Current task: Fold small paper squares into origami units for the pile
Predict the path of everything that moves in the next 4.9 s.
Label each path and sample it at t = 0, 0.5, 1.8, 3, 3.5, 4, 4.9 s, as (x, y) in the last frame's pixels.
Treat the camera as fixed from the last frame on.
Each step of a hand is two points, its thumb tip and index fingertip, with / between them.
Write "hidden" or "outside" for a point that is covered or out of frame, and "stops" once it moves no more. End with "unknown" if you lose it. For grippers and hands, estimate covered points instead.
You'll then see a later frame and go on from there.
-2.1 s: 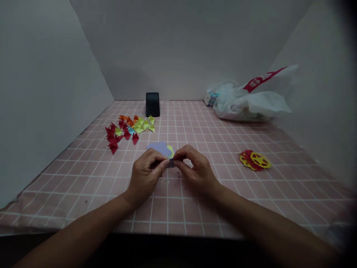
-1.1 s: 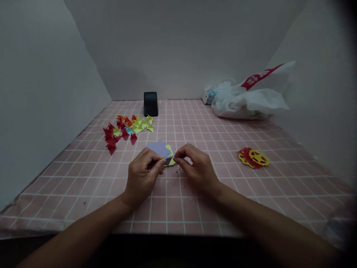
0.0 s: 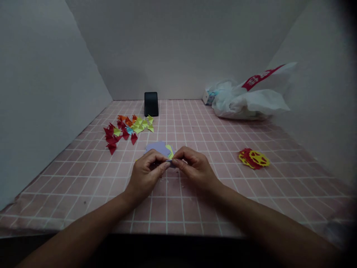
right hand: (172, 160)/(174, 165) (173, 160)/(175, 167) (170, 161)/(173, 160) (173, 162)/(163, 162) (173, 162)/(166, 163) (172, 160)/(172, 160) (173, 162)/(177, 160)

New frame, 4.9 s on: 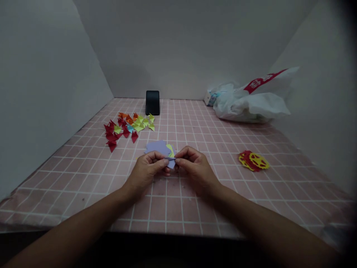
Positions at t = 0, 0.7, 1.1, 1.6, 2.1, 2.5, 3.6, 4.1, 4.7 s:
left hand: (171, 161)/(166, 162) (171, 161)/(167, 163) (172, 160)/(169, 163) (173, 161)/(169, 163) (167, 155)/(164, 159) (171, 159)/(168, 162) (172, 161)/(173, 162) (172, 164)/(172, 161) (171, 165)/(172, 160)
right hand: (174, 161)/(178, 160) (173, 159)/(174, 160) (171, 162)/(175, 164) (171, 162)/(176, 164) (173, 163)/(171, 158) (172, 163)/(170, 165) (170, 162)/(169, 157) (171, 161)/(175, 163) (172, 160)/(175, 163)

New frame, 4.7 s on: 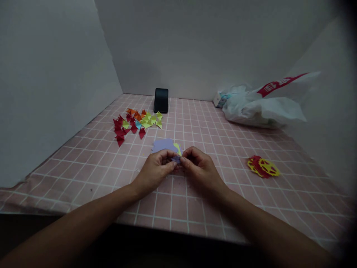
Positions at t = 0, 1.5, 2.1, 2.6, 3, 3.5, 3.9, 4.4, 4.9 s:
left hand: (180, 163)/(180, 159) (179, 161)/(178, 157) (178, 162)/(179, 159) (180, 162)/(178, 158) (177, 155)/(176, 158) (178, 156)/(176, 159) (181, 161)/(179, 158) (179, 158)/(179, 156) (178, 157)/(179, 157)

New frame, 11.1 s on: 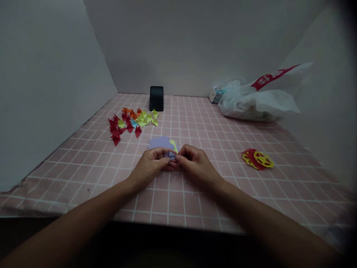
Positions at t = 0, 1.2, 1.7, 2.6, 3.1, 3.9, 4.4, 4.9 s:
left hand: (176, 160)/(177, 154) (176, 159)/(178, 154) (174, 155)/(177, 154) (175, 156)/(178, 154) (175, 159)/(177, 154) (172, 152)/(173, 149) (175, 155)/(173, 145) (175, 154)/(173, 155)
right hand: (176, 157)/(179, 161) (176, 155)/(181, 161) (175, 156)/(178, 161) (177, 156)/(178, 160) (177, 157)/(176, 160) (176, 158)/(169, 158) (173, 155)/(176, 160) (175, 156)/(177, 158)

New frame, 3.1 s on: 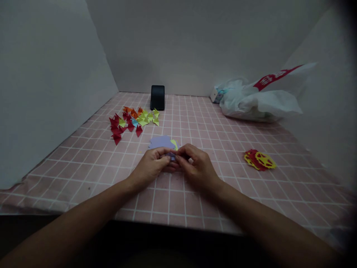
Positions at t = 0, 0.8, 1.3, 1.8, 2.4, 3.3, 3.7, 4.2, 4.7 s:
left hand: (176, 159)/(178, 153) (173, 152)/(174, 148) (176, 154)/(174, 144) (176, 154)/(174, 154) (177, 155)/(172, 159) (177, 158)/(170, 163) (178, 158)/(169, 164) (177, 157)/(170, 162) (178, 159)/(174, 164)
right hand: (178, 157)/(177, 159) (177, 157)/(170, 158) (174, 155)/(177, 159) (176, 156)/(178, 158) (179, 155)/(179, 160) (178, 156)/(181, 162) (181, 152)/(183, 160) (176, 155)/(179, 162) (180, 148)/(182, 160)

